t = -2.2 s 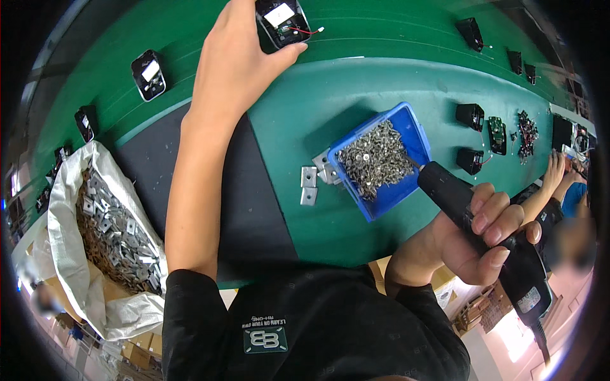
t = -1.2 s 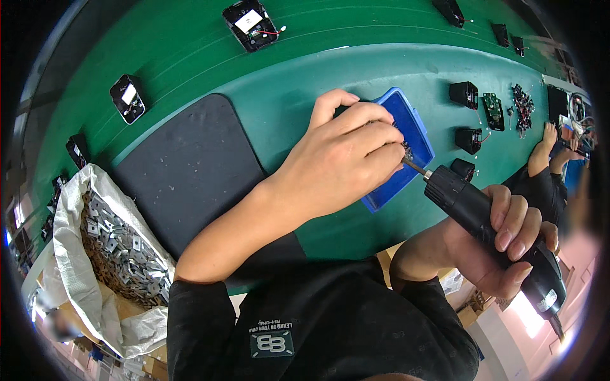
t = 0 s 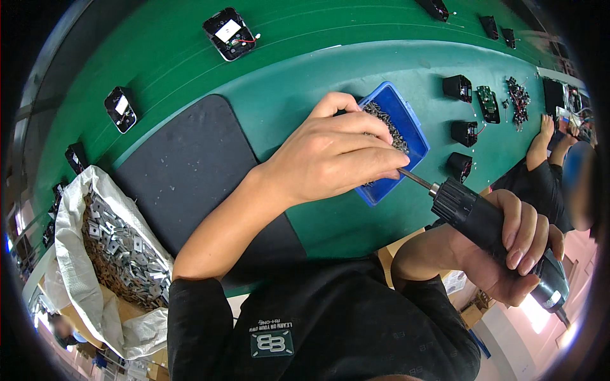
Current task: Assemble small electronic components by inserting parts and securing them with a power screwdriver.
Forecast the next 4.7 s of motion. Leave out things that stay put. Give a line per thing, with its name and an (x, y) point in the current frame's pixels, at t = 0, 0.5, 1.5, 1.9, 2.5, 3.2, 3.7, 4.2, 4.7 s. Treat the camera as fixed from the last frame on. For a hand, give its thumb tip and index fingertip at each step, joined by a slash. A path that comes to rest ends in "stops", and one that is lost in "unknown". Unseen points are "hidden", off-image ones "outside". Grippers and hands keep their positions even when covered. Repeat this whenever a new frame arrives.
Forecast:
black electric screwdriver: (501, 240) (498, 238) (492, 233) (495, 224) (501, 242) (505, 211) (507, 218) (505, 220) (506, 231)
black plastic housing with red wire: (434, 8) (434, 8) (434, 8) (434, 8) (434, 8) (434, 8) (434, 8) outside outside
square metal plate with hole: (305, 170) (305, 170) (305, 170) (305, 170) (291, 157) (300, 99) outside outside outside
left hand: (388, 180)/(402, 161) (387, 183)/(400, 164) (382, 175)/(408, 155) (292, 171)/(273, 157) (292, 167)/(287, 150) (290, 108)/(289, 97) outside outside (399, 21)/outside
right hand: (531, 293)/(560, 256) (525, 292)/(557, 252) (521, 283)/(552, 243) (522, 264)/(549, 222) (515, 281)/(548, 246) (513, 255)/(545, 220) (519, 265)/(548, 231) (533, 260)/(556, 227) (522, 275)/(548, 242)

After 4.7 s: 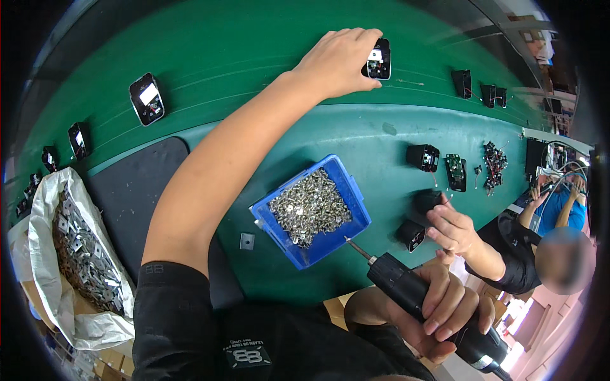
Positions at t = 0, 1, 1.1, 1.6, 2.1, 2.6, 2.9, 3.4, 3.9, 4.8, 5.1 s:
black electric screwdriver: (437, 310) (370, 342) (368, 343) (354, 343) (336, 351) (414, 308) (412, 293) (418, 295) (425, 328) (417, 334) (415, 331)
black plastic housing with red wire: (377, 59) (257, 270) (256, 270) (250, 272) (261, 274) (207, 176) (209, 112) (195, 116) (148, 113) stops
square metal plate with hole: (376, 55) (262, 258) (262, 258) (256, 260) (266, 264) (206, 166) (192, 153) (168, 130) (147, 108) stops
left hand: (377, 80)/(380, 33) (276, 279)/(265, 233) (276, 280)/(265, 233) (273, 279)/(264, 235) (275, 287)/(277, 244) (242, 186)/(215, 114) (227, 102)/(206, 51) (208, 111)/(192, 44) (325, 260)/(341, 240) (333, 262)/(331, 253) (332, 260)/(329, 250)
right hand: (446, 353)/(485, 324) outside/(446, 379) outside/(443, 380) outside outside (432, 347)/(476, 309) (423, 315)/(470, 282) (435, 323)/(480, 292) (442, 380)/(487, 356) outside/(478, 360) outside/(479, 352)

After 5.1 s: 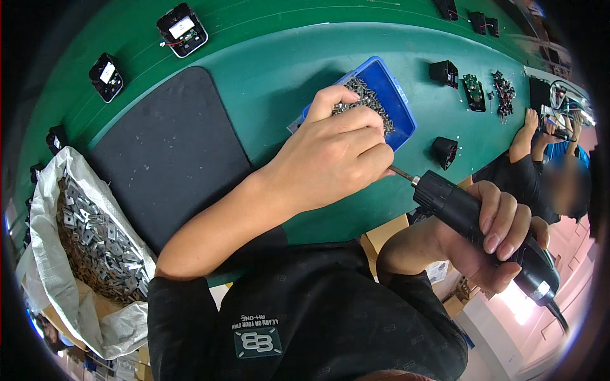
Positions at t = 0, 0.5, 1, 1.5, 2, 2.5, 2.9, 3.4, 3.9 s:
black electric screwdriver: (488, 231) (490, 230) (503, 232) (510, 224) (508, 221) (515, 224) (504, 243) (500, 237) (502, 234)
left hand: (383, 175)/(381, 161) (380, 170)/(385, 158) (374, 176)/(389, 162) (413, 31)/outside (391, 18)/(391, 2) (273, 194)/(265, 176) (297, 172)/(284, 140) (291, 160)/(286, 140) (279, 158)/(273, 152)
right hand: (511, 285)/(548, 243) (510, 277)/(546, 244) (502, 272)/(537, 234) (473, 240)/(519, 205) (473, 230)/(512, 195) (477, 242)/(521, 204) (466, 250)/(513, 221) (462, 245)/(508, 212) (467, 242)/(509, 208)

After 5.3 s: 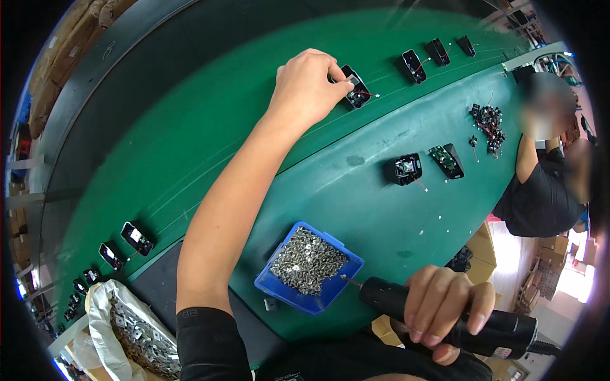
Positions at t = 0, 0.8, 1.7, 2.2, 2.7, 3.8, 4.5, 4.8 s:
black electric screwdriver: (448, 317) (450, 314) (461, 319) (450, 321) (448, 322) outside stops
black plastic housing with red wire: (355, 89) (329, 90) (327, 91) (323, 87) (323, 103) (312, 322) (315, 324) (317, 324)
square metal plate with hole: (353, 81) (327, 83) (321, 87) (323, 84) (321, 102) (310, 317) stops
left hand: (345, 88)/(334, 84) (325, 85)/(315, 75) (316, 88)/(312, 82) (320, 94)/(317, 58) (333, 133)/(318, 70) (323, 336)/(314, 298) (324, 336)/(319, 304) (326, 334)/(323, 308)
right hand: (427, 356)/(473, 324) (422, 351)/(464, 321) (423, 354)/(462, 324) (423, 353)/(464, 322) (422, 356)/(464, 326) outside outside outside

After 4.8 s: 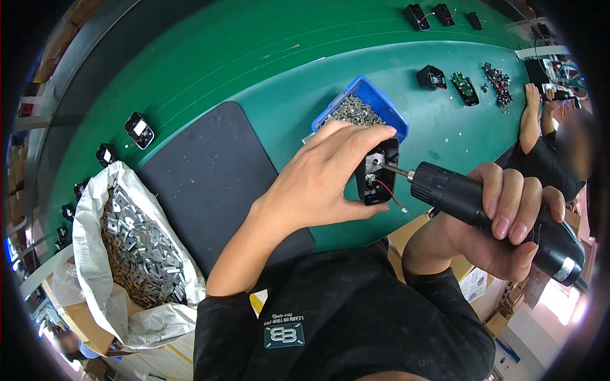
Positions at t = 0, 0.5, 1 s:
black electric screwdriver: (496, 216) (492, 230) (503, 203)
black plastic housing with red wire: (377, 171) (381, 182) (270, 78)
square metal plate with hole: (375, 163) (378, 173) (267, 73)
left hand: (377, 203)/(394, 134) (377, 205)/(396, 144) (290, 101)/(266, 51)
right hand: (526, 263)/(558, 216) (499, 285)/(533, 259) (526, 243)/(557, 190)

